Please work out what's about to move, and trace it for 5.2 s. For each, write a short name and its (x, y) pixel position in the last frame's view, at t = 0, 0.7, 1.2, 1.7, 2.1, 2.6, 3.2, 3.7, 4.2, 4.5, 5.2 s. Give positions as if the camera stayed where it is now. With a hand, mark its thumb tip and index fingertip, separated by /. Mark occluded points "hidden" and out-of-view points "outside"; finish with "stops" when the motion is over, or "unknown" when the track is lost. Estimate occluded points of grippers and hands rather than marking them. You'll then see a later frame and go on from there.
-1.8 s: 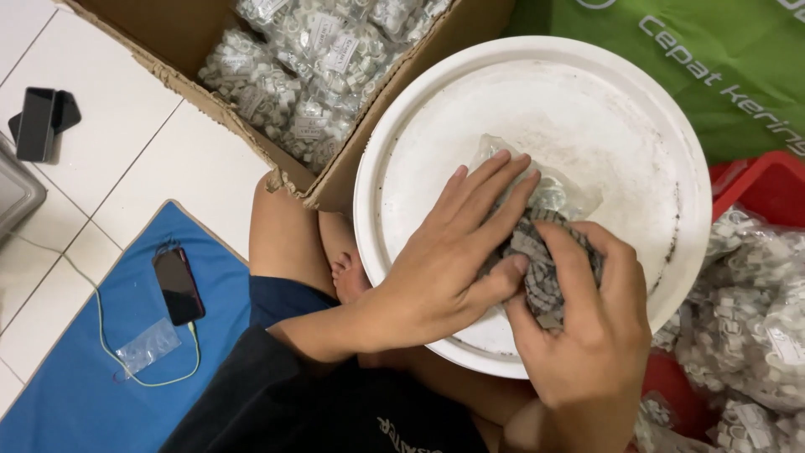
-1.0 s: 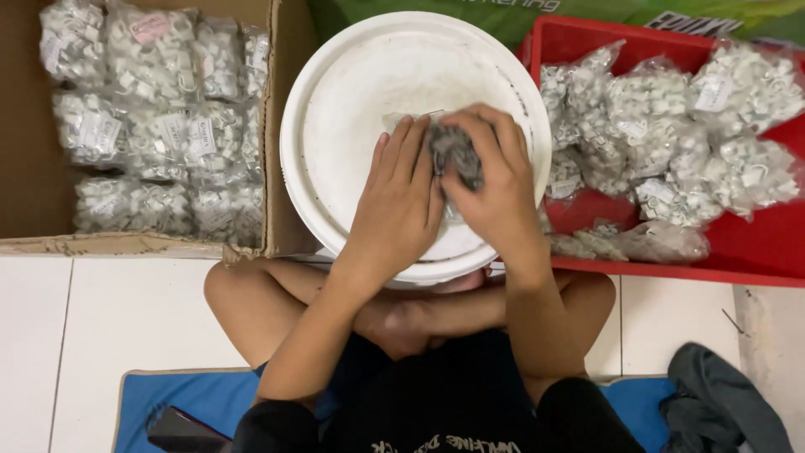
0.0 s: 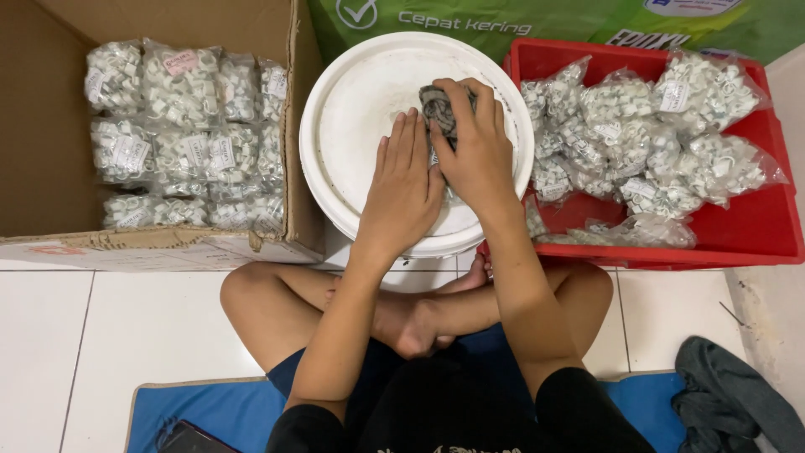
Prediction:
grey checked cloth: (441, 109) (447, 133) (447, 135) (447, 132) (447, 132) (446, 132) (447, 134) (446, 134) (445, 134) (444, 132) (443, 124)
clear bag of white cable clips: (434, 154) (437, 168) (437, 170) (438, 168) (438, 168) (437, 168) (437, 169) (437, 169) (435, 168) (435, 166) (452, 179)
right hand: (434, 123)/(436, 85) (447, 162)/(440, 103) (447, 160)/(440, 102) (447, 159)/(440, 102) (447, 159)/(441, 101) (447, 160)/(440, 102) (446, 161)/(441, 102) (447, 161)/(441, 102) (446, 163)/(440, 102) (444, 166)/(442, 108) (428, 127)/(456, 101)

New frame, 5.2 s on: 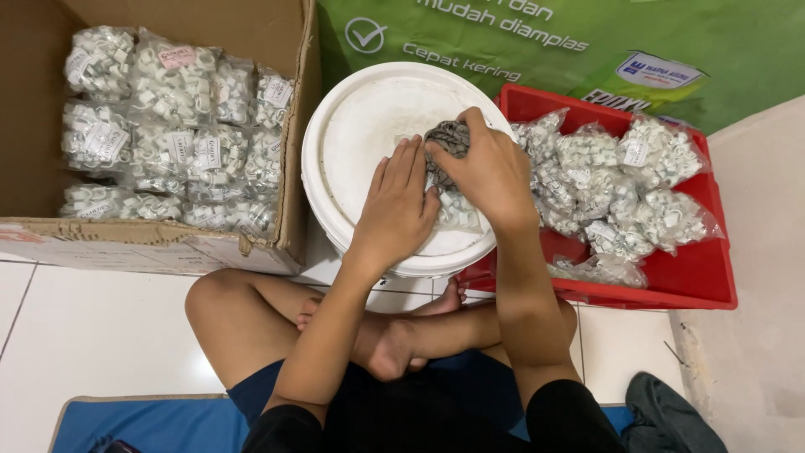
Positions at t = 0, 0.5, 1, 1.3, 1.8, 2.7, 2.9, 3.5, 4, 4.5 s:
grey checked cloth: (447, 148) (449, 201) (438, 138) (449, 143) (470, 177) (451, 186) (455, 185) (450, 179) (473, 183) (485, 167)
clear bag of white cable clips: (450, 201) (438, 171) (447, 198) (447, 189) (446, 180) (438, 187) (426, 180) (431, 157) (445, 173) (449, 183)
left hand: (435, 189)/(424, 147) (426, 194)/(426, 148) (436, 188)/(426, 151) (436, 189)/(428, 149) (433, 189)/(428, 146) (432, 186)/(433, 152) (438, 186)/(438, 156) (434, 180)/(440, 148) (456, 210)/(442, 151) (449, 231)/(446, 151)
right hand: (433, 149)/(460, 130) (467, 237)/(433, 188) (443, 154)/(432, 125) (449, 157)/(441, 118) (477, 199)/(468, 143) (442, 210)/(459, 148) (436, 209)/(458, 151) (450, 190)/(459, 144) (471, 205)/(460, 166) (487, 199)/(495, 142)

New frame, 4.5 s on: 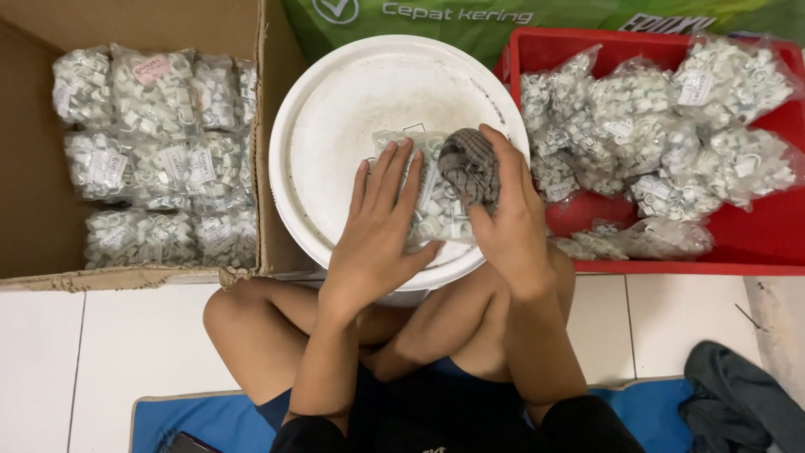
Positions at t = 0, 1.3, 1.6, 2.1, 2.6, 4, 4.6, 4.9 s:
grey checked cloth: (470, 167) (457, 240) (476, 157) (454, 145) (430, 215) (539, 126) (472, 174) (444, 190)
clear bag of white cable clips: (430, 191) (422, 180) (425, 184) (423, 188) (420, 167) (424, 177) (417, 174) (415, 172)
left hand: (438, 244)/(421, 154) (432, 237)/(370, 137) (441, 227)/(386, 140) (418, 231)/(389, 138) (410, 240)/(379, 132) (386, 202)/(370, 149) (410, 206)/(404, 170) (420, 229)/(396, 140)
right hand: (478, 203)/(477, 138) (453, 252)/(444, 202) (465, 169)/(497, 126) (457, 162)/(472, 111) (429, 236)/(423, 177) (518, 140)/(568, 86) (458, 199)/(481, 141) (456, 219)/(440, 160)

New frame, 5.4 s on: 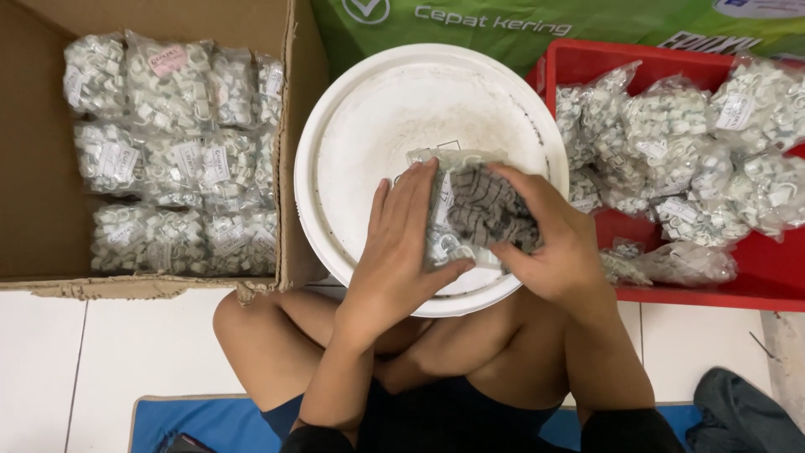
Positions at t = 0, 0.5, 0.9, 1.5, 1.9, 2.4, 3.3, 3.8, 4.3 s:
grey checked cloth: (491, 209) (492, 199) (483, 223) (482, 231) (511, 170) (474, 192) (480, 210) (498, 188) (496, 193)
clear bag of white cable clips: (450, 209) (454, 206) (455, 187) (458, 186) (461, 203) (448, 201) (449, 195) (452, 199) (455, 202)
left hand: (473, 257)/(436, 162) (476, 256)/(432, 162) (463, 258)/(429, 161) (455, 260)/(427, 158) (473, 245)/(454, 164) (470, 247)/(434, 156) (465, 248)/(428, 157) (472, 245)/(432, 155) (471, 244)/(430, 156)
right hand: (497, 247)/(490, 177) (510, 236)/(498, 162) (520, 251)/(483, 184) (475, 250)/(479, 188) (515, 204)/(533, 140) (491, 240)/(489, 148) (484, 248)/(483, 165) (489, 207)/(512, 165) (484, 211)/(504, 183)

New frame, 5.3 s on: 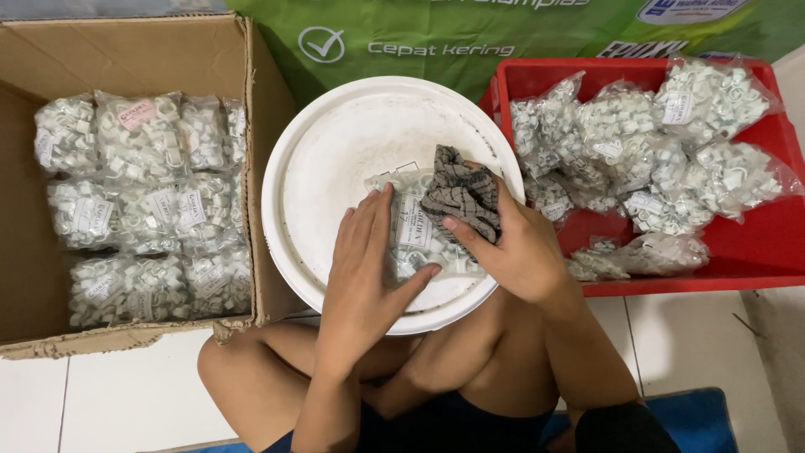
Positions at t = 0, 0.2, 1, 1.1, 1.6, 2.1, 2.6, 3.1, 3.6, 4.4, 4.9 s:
grey checked cloth: (462, 196) (461, 196) (462, 197) (461, 197) (461, 200) (458, 207) (455, 234) (456, 230) (454, 226) (445, 223) (447, 191)
left hand: (438, 264)/(390, 186) (439, 265)/(390, 186) (438, 264)/(389, 186) (438, 265)/(390, 187) (438, 265)/(390, 186) (438, 263)/(390, 186) (438, 268)/(392, 187) (438, 266)/(391, 189) (437, 264)/(392, 189) (442, 272)/(410, 191) (448, 267)/(409, 195)
right hand: (450, 224)/(477, 168) (451, 224)/(477, 165) (450, 224)/(477, 168) (450, 225)/(478, 166) (450, 225)/(477, 167) (453, 235)/(456, 176) (441, 256)/(449, 204) (447, 246)/(459, 199) (448, 240)/(460, 200) (477, 251)/(444, 188) (480, 222)/(444, 160)

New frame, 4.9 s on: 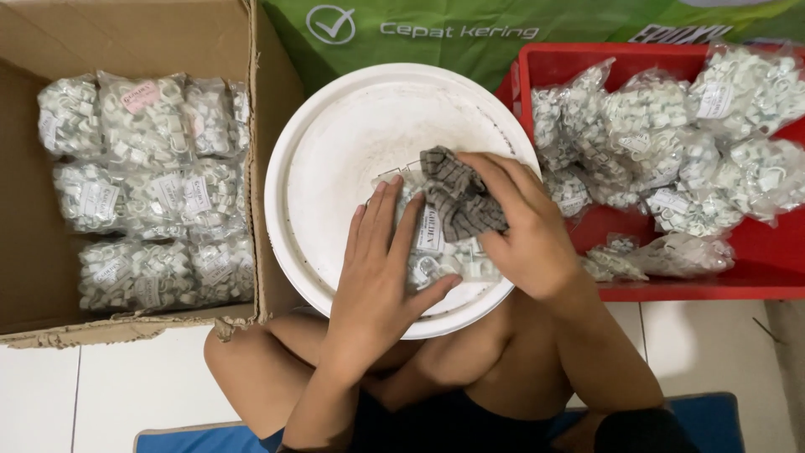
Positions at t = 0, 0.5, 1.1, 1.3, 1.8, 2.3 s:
grey checked cloth: (460, 195) (418, 197) (404, 198) (420, 263) (484, 211) (538, 219)
clear bag of white cable clips: (435, 230) (430, 248) (424, 250) (427, 214) (431, 236) (440, 228)
left hand: (458, 276)/(419, 199) (453, 279)/(370, 191) (450, 279)/(337, 186) (441, 270)/(342, 192) (455, 280)/(374, 189) (485, 283)/(485, 215)
right hand: (494, 229)/(459, 163) (470, 220)/(412, 166) (454, 226)/(396, 168) (473, 274)/(407, 227) (495, 251)/(487, 179) (522, 223)/(550, 187)

